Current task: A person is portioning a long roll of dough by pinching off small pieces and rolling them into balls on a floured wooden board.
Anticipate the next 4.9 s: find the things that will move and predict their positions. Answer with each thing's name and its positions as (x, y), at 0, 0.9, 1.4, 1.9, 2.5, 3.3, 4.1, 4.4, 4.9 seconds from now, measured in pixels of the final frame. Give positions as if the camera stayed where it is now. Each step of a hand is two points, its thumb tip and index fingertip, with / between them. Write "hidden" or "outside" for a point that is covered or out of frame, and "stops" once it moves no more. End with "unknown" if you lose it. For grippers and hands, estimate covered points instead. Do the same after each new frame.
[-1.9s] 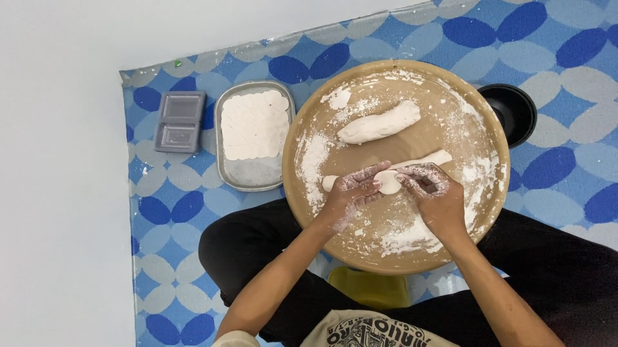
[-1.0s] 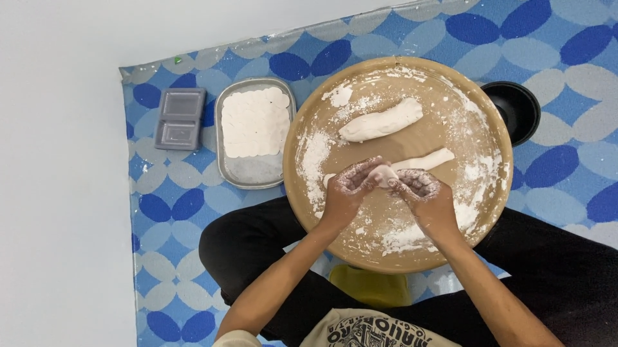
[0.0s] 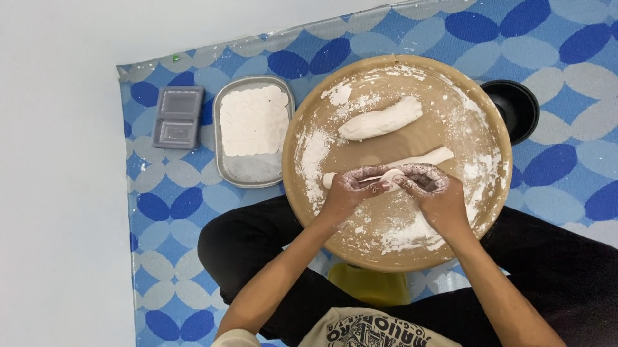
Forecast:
left hand: (386, 188)/(382, 170) (379, 178)/(379, 160) (381, 182)/(376, 161) (381, 175)/(378, 164) (381, 174)/(379, 167) (382, 177)/(381, 165) (376, 172)/(380, 165) (381, 173)/(382, 163) (382, 181)/(378, 156)

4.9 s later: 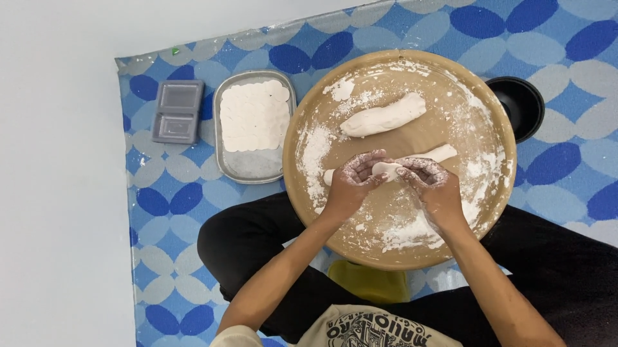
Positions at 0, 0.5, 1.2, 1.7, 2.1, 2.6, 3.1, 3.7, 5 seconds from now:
left hand: (384, 178)/(380, 153) (382, 172)/(375, 153) (385, 180)/(369, 143) (391, 184)/(384, 160) (381, 173)/(380, 165) (373, 172)/(379, 164) (382, 168)/(386, 161) (384, 175)/(383, 169) (385, 174)/(382, 164)

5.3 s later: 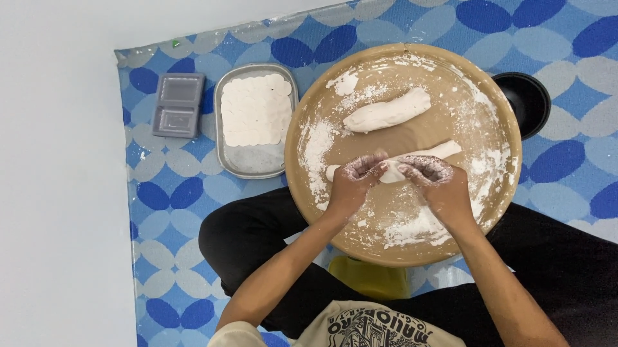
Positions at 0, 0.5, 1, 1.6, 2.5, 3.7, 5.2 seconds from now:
left hand: (384, 169)/(382, 161) (376, 167)/(381, 160) (384, 177)/(385, 149) (384, 166)/(391, 154) (391, 174)/(393, 157) (382, 170)/(383, 155) (387, 175)/(385, 162)

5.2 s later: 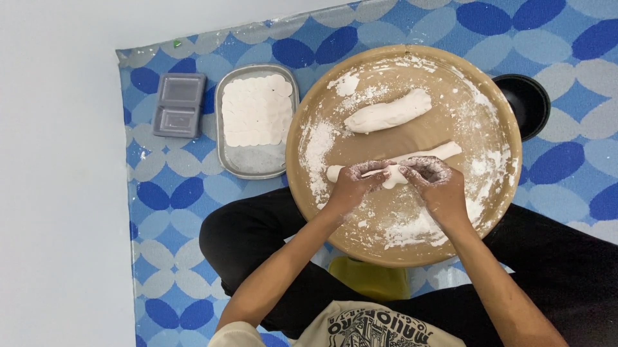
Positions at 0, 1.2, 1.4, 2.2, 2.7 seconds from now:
small white dough piece: (394, 175) (391, 174) (390, 173) (389, 168) (343, 141)
left hand: (387, 176)/(385, 163) (387, 175)/(382, 155) (385, 172)/(380, 155) (380, 167)/(374, 144) (339, 153)/(327, 118)
right hand: (404, 174)/(410, 162) (398, 175)/(407, 159) (400, 174)/(409, 154) (403, 175)/(411, 150) (361, 142)/(367, 122)

